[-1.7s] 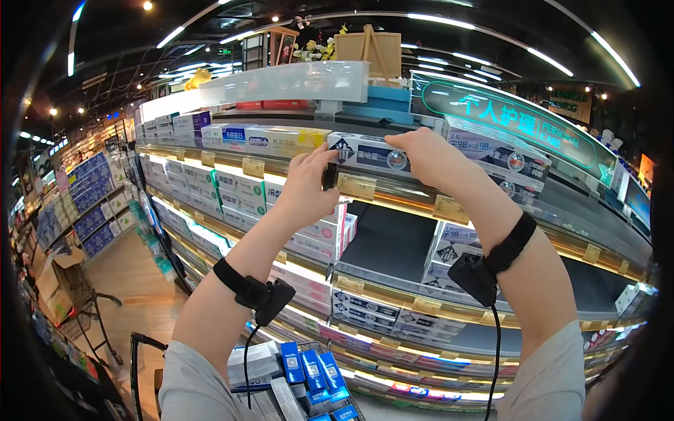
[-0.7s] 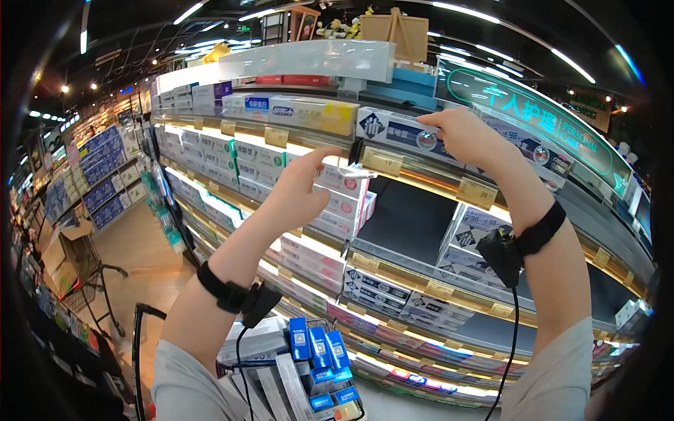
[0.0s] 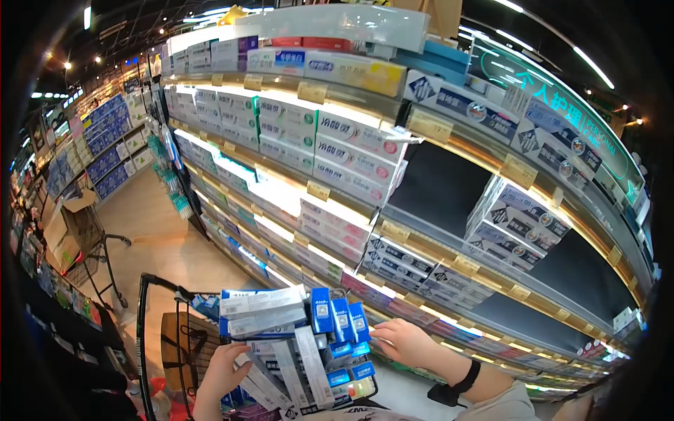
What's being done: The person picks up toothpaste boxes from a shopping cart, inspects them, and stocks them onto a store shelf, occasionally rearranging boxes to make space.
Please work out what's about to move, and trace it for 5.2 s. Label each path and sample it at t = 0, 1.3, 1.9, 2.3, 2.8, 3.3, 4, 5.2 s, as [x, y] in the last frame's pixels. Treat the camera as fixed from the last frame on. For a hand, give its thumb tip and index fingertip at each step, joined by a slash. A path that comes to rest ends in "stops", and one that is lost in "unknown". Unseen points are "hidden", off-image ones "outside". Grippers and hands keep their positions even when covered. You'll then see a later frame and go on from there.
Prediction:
white and navy toothpaste box: hidden [244, 389] [295, 354] [375, 335] [378, 251] [440, 121] [467, 76] [466, 72]
left hand: [251, 365]/[248, 350] [229, 394]/[238, 378] [276, 378]/[282, 341] [357, 358]/[360, 315] [361, 281]/[367, 229] [370, 125]/[360, 97] [402, 119]/[407, 61] [430, 108]/[418, 69]
right hand: [380, 343]/[374, 334] [322, 386]/[315, 372] [337, 361]/[321, 334] [402, 332]/[391, 308] [421, 294]/[394, 264] [488, 167]/[498, 120] [504, 94]/[505, 73] [498, 99]/[485, 68]

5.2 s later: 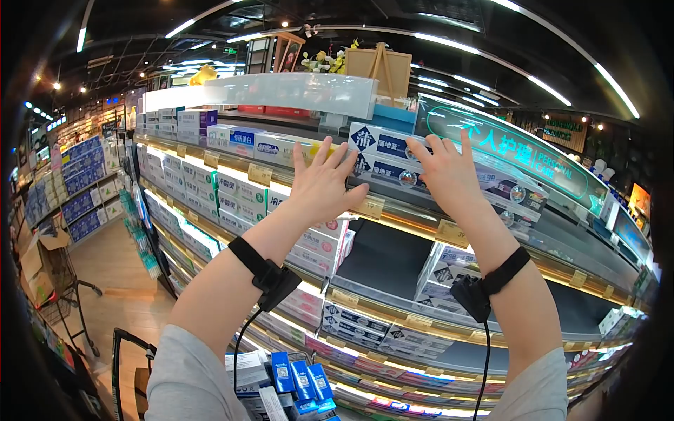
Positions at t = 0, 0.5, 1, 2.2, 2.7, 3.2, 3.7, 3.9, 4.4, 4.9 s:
white and navy toothpaste box: hidden hidden hidden [291, 410] [334, 393] [361, 383] [351, 383] [336, 394] [296, 361] [363, 253]
left hand: [361, 188]/[351, 150] [325, 260]/[318, 233] outside/[239, 420] [250, 396]/[249, 384] [286, 397]/[283, 361] [307, 389]/[306, 352] [307, 405]/[305, 366] [316, 411]/[323, 377] [279, 374]/[287, 360] [296, 275]/[284, 234]
right hand: [429, 167]/[414, 140] [372, 243]/[356, 224] outside/[304, 411] outside/[332, 389] [387, 400]/[384, 373] [419, 386]/[416, 360] [404, 389]/[406, 357] [378, 401]/[372, 371] [333, 398]/[337, 354] [405, 286]/[412, 250]

